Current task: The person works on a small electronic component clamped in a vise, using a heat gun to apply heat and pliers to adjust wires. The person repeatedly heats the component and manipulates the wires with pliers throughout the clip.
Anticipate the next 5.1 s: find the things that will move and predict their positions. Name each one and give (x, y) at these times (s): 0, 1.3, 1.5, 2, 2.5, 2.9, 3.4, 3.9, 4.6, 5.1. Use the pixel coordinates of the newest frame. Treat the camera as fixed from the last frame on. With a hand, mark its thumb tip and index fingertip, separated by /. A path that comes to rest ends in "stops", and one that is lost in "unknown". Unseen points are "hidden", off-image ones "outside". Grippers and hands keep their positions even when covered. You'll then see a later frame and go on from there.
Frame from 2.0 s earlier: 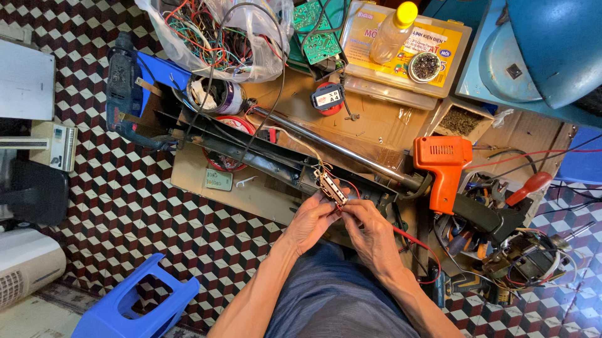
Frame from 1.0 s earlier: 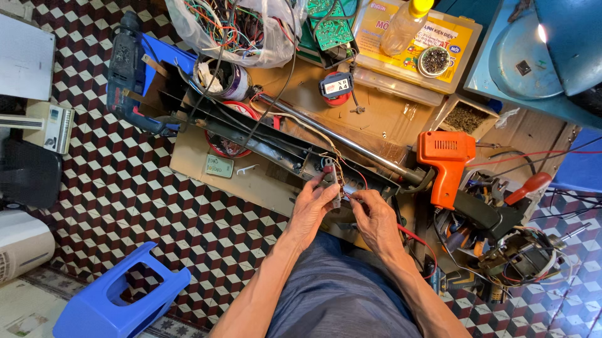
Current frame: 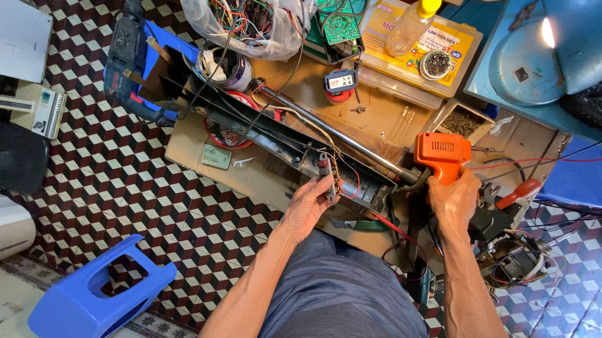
small push-button switch assembly with wires: (326, 176) (332, 180) (332, 177) (334, 177) (347, 183) (359, 183) (364, 178) (370, 163) (370, 150) (372, 147)
left hand: (326, 179)/(334, 177) (333, 178)/(337, 181) (334, 180)/(337, 180) (332, 172)/(340, 178) (346, 180)/(345, 178) (362, 175)/(362, 176) (364, 164)/(361, 173) (368, 159)/(368, 162) (370, 154)/(369, 154) (367, 152)/(371, 154)
right hand: (432, 177)/(461, 169) (399, 239)/(401, 230) (400, 252)/(402, 243) (383, 262)/(386, 257) (395, 267)/(394, 262) (410, 261)/(399, 259) (375, 196)/(383, 184) (390, 174)/(384, 166) (385, 166)/(388, 152) (389, 162)/(392, 149)

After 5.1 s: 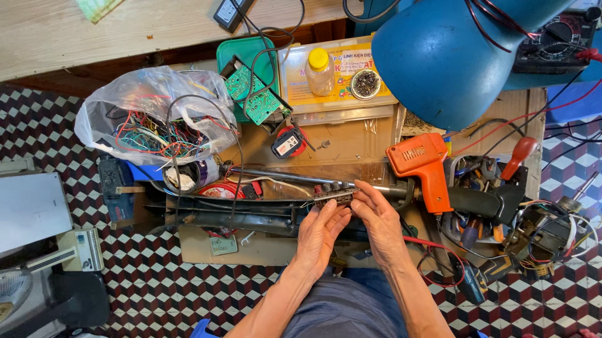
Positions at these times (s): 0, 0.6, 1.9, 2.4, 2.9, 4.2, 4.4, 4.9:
small push-button switch assembly with wires: (334, 193) (336, 193) (339, 194) (338, 194) (337, 199) (312, 233) stops
orange soldering gun: (420, 161) (420, 161) (420, 161) (420, 161) (420, 161) (420, 161) (424, 159) (430, 149)
left hand: (330, 204)/(337, 199) (333, 204)/(336, 196) (336, 204)/(337, 197) (334, 204)/(337, 200) (332, 208)/(336, 206) (315, 244)/(321, 231) stops
right hand: (356, 202)/(356, 182) (358, 202)/(358, 181) (359, 203)/(360, 183) (358, 206)/(360, 186) (359, 209)/(359, 193) (428, 209)/(444, 198) (424, 180)/(445, 168) (431, 172)/(450, 158)

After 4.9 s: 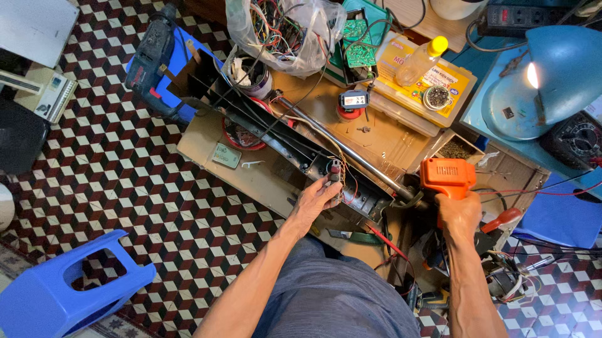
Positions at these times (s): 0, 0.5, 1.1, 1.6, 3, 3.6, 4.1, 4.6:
orange soldering gun: (448, 177) (436, 229) (401, 231) (393, 229) (475, 131) (470, 136) (471, 160) (400, 218)
right hand: (438, 194)/(456, 193) (403, 239)/(403, 237) (373, 233)/(377, 214) (370, 232)/(368, 215) (443, 129)/(439, 142) (437, 146)/(436, 135) (432, 163)/(444, 159) (373, 219)/(376, 201)

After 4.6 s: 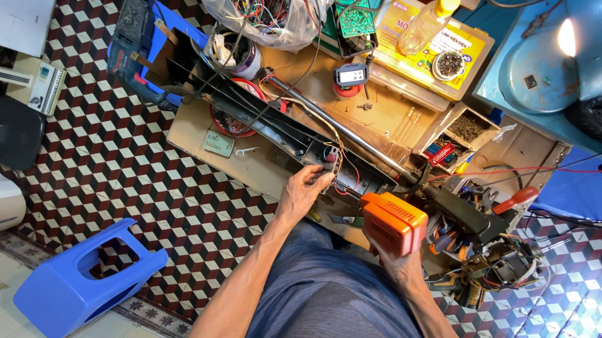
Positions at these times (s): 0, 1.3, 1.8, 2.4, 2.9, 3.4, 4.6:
small push-button switch assembly with wires: (331, 166) (333, 182) (339, 189) (339, 187) (351, 182) (371, 167) (369, 162)
orange soldering gun: (394, 223) (394, 233) (399, 234) (405, 240) (423, 257) (419, 251) (411, 223)
left hand: (330, 178)/(321, 169) (339, 183)/(331, 161) (346, 207)/(341, 180) (348, 203)/(338, 176) (356, 198)/(354, 166) (374, 183)/(372, 152) (376, 177)/(377, 150)
right hand: (365, 225)/(368, 204) (369, 235)/(374, 215) (371, 235)/(381, 216) (375, 238)/(385, 221) (387, 250)/(400, 242) (385, 250)/(385, 234) (381, 228)/(383, 214)

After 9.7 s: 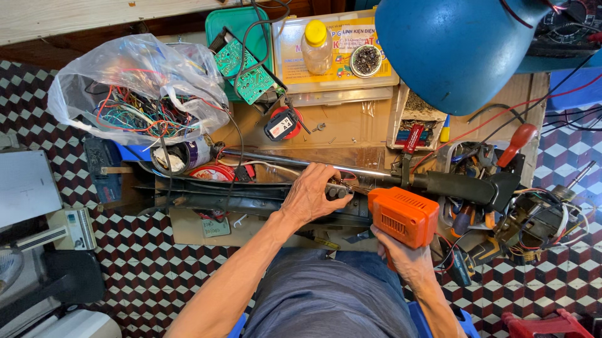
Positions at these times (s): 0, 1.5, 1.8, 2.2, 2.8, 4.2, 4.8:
orange soldering gun: (403, 217) (407, 219) (409, 220) (409, 220) (408, 217) (406, 215) (483, 244)
right hand: (375, 229)/(378, 225) (377, 230)/(379, 228) (378, 231)/(381, 228) (378, 231)/(381, 226) (378, 230)/(382, 227) (377, 228)/(380, 228) (429, 242)/(427, 235)

